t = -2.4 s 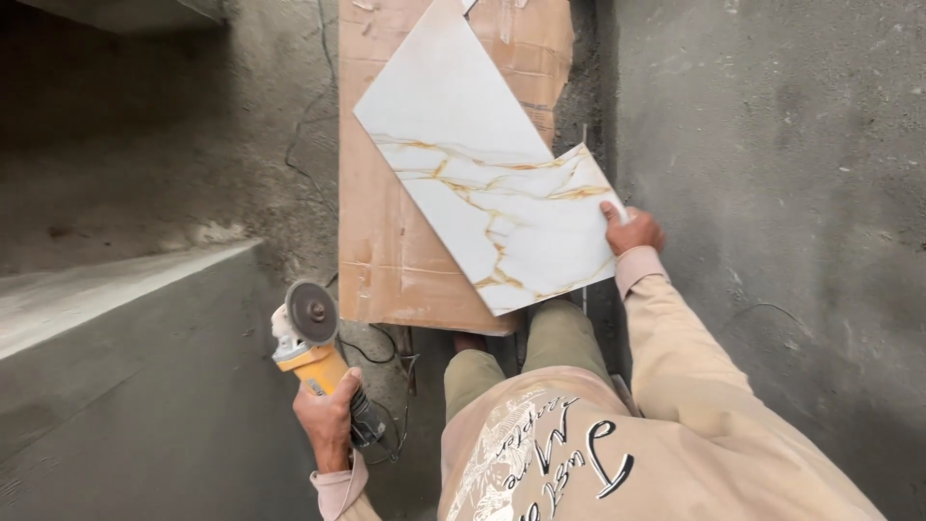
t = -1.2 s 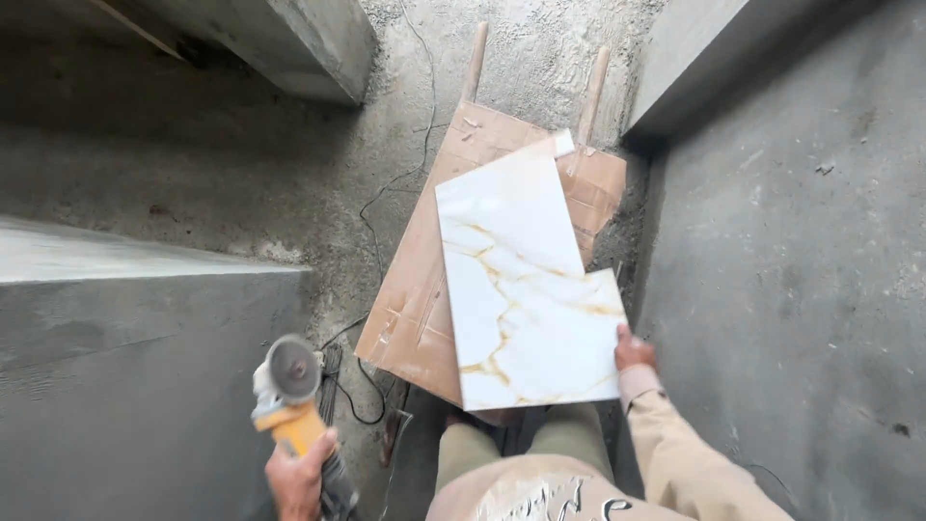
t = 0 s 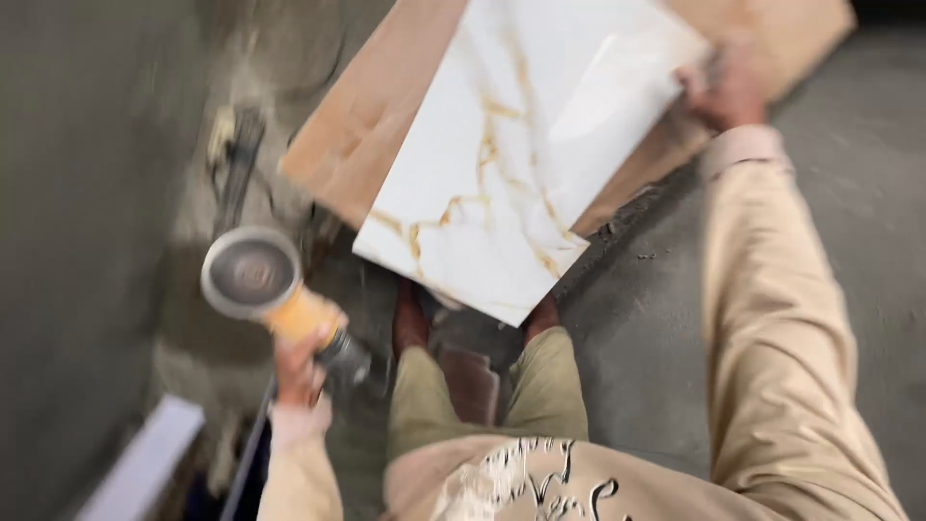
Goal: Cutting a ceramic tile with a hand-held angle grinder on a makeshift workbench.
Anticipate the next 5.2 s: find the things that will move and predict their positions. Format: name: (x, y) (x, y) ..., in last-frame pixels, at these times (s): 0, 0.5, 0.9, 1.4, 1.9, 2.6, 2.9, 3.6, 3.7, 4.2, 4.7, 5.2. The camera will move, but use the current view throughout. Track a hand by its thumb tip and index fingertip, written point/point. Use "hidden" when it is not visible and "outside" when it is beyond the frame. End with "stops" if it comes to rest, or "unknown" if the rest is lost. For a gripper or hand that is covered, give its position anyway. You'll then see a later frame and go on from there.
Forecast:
white marble-pattern tile with gold veins: (524, 130) (526, 145) (528, 163) (529, 184) (464, 119) (437, 113) (433, 104) (393, 116) (390, 113) (380, 108) (374, 103) (365, 97)
yellow angle grinder: (294, 311) (356, 298) (353, 287) (331, 308) (257, 232) (128, 397) outside (567, 302) (573, 294) (584, 284) stops
left hand: (326, 332)/(319, 309) (372, 295)/(372, 283) (374, 280)/(370, 270) (360, 308)/(358, 296) (286, 231)/(278, 216) (191, 407)/(181, 380) outside/(335, 516) (598, 321)/(565, 310) (602, 314)/(569, 303) (611, 303)/(576, 295) (612, 303)/(577, 293) (608, 306)/(572, 299)
right hand: (677, 79)/(725, 47) (611, 61)/(650, 88) unknown

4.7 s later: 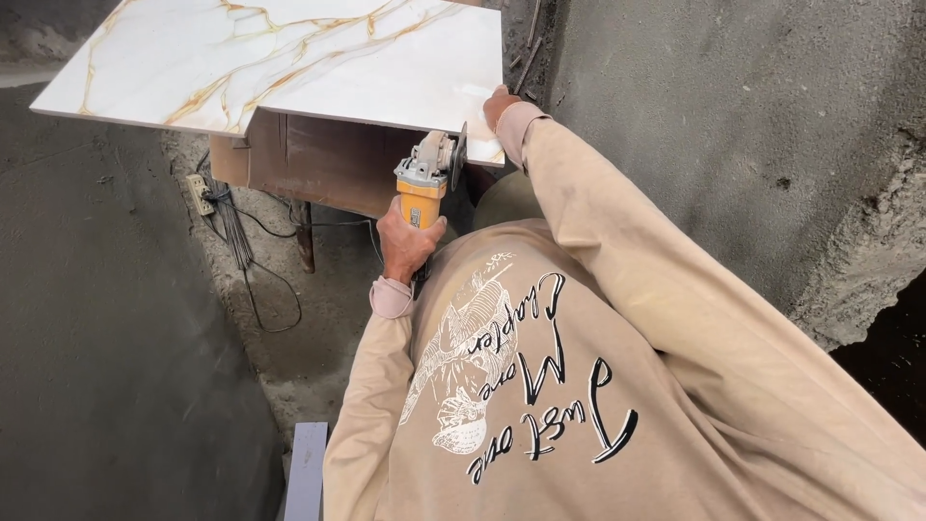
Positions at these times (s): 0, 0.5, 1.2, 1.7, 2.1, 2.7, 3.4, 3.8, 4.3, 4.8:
yellow angle grinder: (422, 195) (418, 197) (421, 189) (397, 187) (416, 184) (416, 184) (416, 183) (417, 186) (417, 182) (409, 182)
left hand: (445, 216)/(418, 207) (441, 217)/(413, 212) (440, 212)/(413, 207) (425, 212)/(397, 206) (436, 209)/(409, 204) stops
right hand: (504, 113)/(505, 86) (509, 98)/(512, 81) (512, 102)/(514, 82) (513, 89)/(517, 78) stops

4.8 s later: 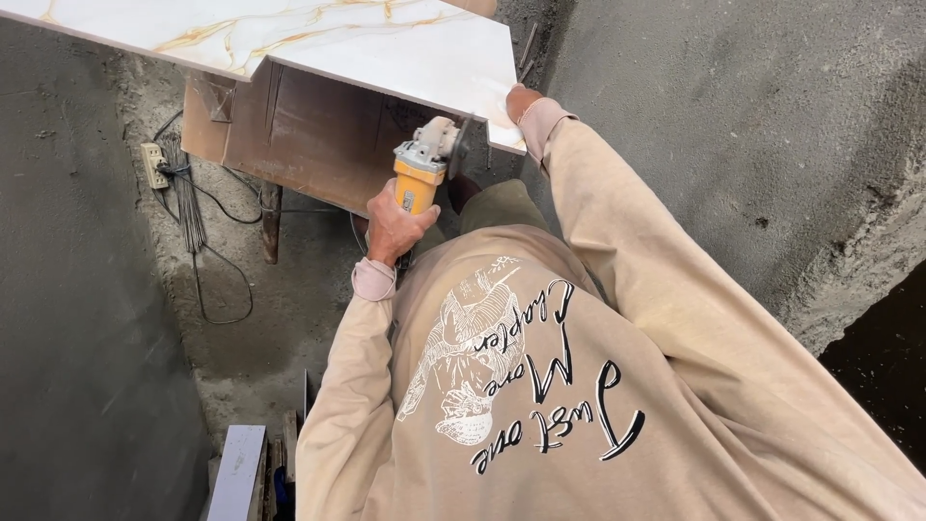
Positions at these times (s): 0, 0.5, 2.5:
white marble-pattern tile with gold veins: (289, 30) (288, 34) outside
yellow angle grinder: (420, 177) (424, 174) (289, 300)
left hand: (439, 204)/(412, 196) (442, 202)/(414, 192) (321, 298)/(293, 299)
right hand: (514, 103)/(518, 95) (514, 104)/(517, 98) outside

